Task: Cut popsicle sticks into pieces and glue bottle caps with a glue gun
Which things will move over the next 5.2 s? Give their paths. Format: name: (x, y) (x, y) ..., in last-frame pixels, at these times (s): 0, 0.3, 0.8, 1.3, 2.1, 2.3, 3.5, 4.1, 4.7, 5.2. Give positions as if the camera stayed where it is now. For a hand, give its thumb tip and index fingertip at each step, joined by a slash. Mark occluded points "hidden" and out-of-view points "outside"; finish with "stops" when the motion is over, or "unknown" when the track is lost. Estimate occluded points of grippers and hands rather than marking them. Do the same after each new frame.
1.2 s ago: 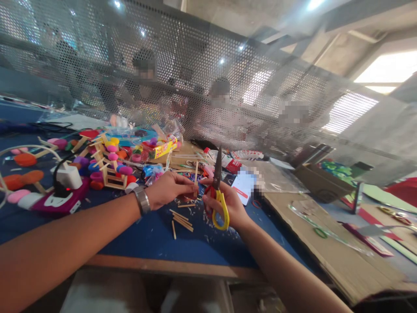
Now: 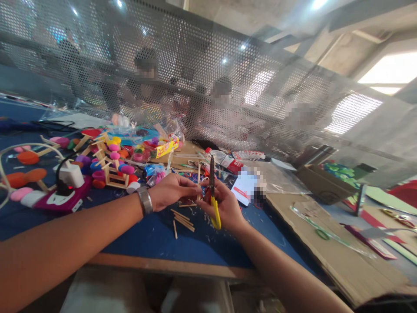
yellow and red handled scissors: (212, 193) (216, 191) (224, 187) (219, 205) (212, 202) (213, 202) (203, 187) (206, 190) (207, 189) (213, 183)
short wooden stick: (199, 177) (197, 175) (198, 177) (199, 182) (197, 183) (197, 183) (187, 165) (191, 166) (190, 166) hidden
left hand: (207, 192)/(201, 195) (204, 190)/(199, 191) (200, 192)/(195, 195) (202, 198)/(196, 198) (200, 198)/(194, 197) (200, 199)/(194, 197) (191, 166)/(188, 164) (194, 171)/(192, 164) (193, 171)/(193, 164) (175, 201)/(178, 201)
right hand: (193, 204)/(200, 187) (198, 200)/(202, 187) (214, 202)/(207, 184) (214, 217)/(202, 209) (203, 212)/(200, 209) (203, 213)/(201, 211) (189, 190)/(187, 181) (194, 189)/(190, 183) (195, 190)/(191, 182) (204, 180)/(198, 176)

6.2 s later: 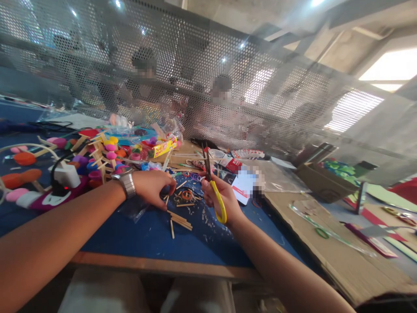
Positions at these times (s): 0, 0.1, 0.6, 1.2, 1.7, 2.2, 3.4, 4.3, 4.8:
yellow and red handled scissors: (211, 181) (211, 181) (211, 181) (207, 184) (204, 187) stops
left hand: (164, 207)/(170, 196) (164, 206)/(169, 197) (177, 186)/(177, 189) (188, 169)/(186, 167) (190, 171)/(185, 167) (189, 168)/(185, 167) (188, 169)/(183, 168) (190, 172)/(186, 170) (190, 173)/(188, 171)
right hand: (201, 181)/(196, 177) (201, 181)/(196, 177) (201, 182)/(196, 177) (194, 187)/(191, 180) (191, 190)/(190, 182) (190, 191)/(189, 183) stops

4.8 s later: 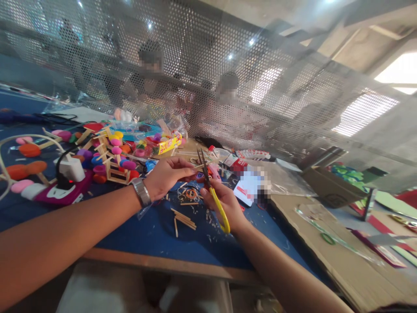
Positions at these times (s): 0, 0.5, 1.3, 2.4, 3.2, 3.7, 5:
yellow and red handled scissors: (210, 188) (210, 188) (223, 184) (239, 183) (227, 184) (224, 185) (229, 183)
long thin wooden stick: (199, 167) (199, 168) (202, 163) (218, 185) (204, 189) (207, 190) (207, 186)
left hand: (196, 171)/(193, 169) (197, 172)/(197, 171) (197, 167)/(194, 167) (206, 190)/(195, 187) (201, 192)/(193, 186) (201, 193)/(195, 188) (204, 182)/(198, 184)
right hand: (198, 190)/(195, 184) (195, 194)/(197, 185) (212, 181)/(212, 178) (214, 187)/(226, 179) (203, 192)/(214, 186) (202, 192)/(213, 187) (208, 187)/(216, 184)

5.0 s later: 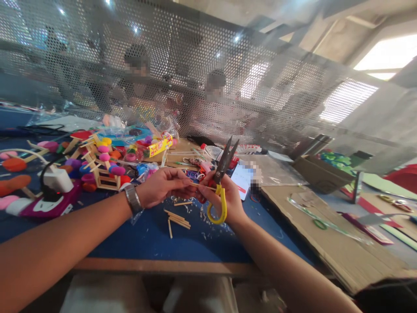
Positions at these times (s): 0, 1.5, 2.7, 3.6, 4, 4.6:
yellow and red handled scissors: (218, 181) (216, 183) (208, 187) (208, 188) (203, 192) (203, 193)
long thin wooden stick: (197, 185) (197, 188) (194, 194) (188, 148) (194, 169) (195, 174)
left hand: (193, 183)/(188, 185) (194, 182)/(189, 187) (194, 195)/(181, 205) (178, 157)/(173, 175) (187, 172)/(178, 188) (191, 176)/(180, 191)
right hand: (197, 187)/(206, 183) (195, 191)/(204, 185) (190, 198)/(197, 190) (197, 196)/(196, 187) (189, 202)/(191, 193) (190, 199)/(190, 193)

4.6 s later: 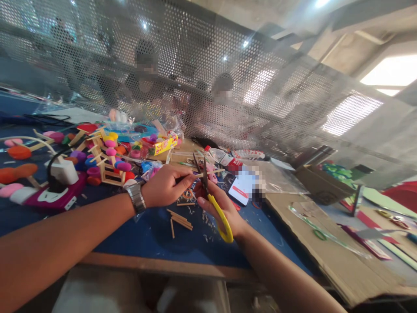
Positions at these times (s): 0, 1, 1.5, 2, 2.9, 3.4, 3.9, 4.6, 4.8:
long thin wooden stick: (202, 175) (206, 173) (207, 171) (207, 171) (192, 197) (193, 195) (200, 172) stops
left hand: (198, 177)/(185, 190) (198, 177)/(189, 191) (197, 175)/(187, 190) (197, 176)/(190, 190) (184, 213)/(181, 212) (187, 196)/(183, 199) (195, 180)/(191, 179) (192, 176)/(193, 178) (193, 176)/(192, 177)
right hand: (195, 199)/(195, 194) (202, 203)/(202, 198) (196, 200)/(198, 194) (195, 199)/(197, 192) (199, 195)/(202, 188) (201, 194)/(202, 188) (200, 198)/(195, 191) (194, 203)/(193, 181) (195, 200)/(192, 180)

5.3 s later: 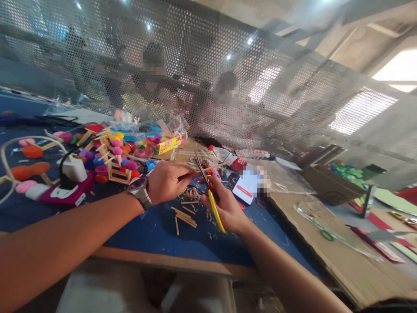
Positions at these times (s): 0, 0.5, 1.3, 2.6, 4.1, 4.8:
right hand: (196, 198)/(197, 183) (197, 197)/(197, 183) (198, 196)/(200, 181) (204, 197)/(201, 183) (207, 199)/(202, 187) (208, 201)/(200, 185)

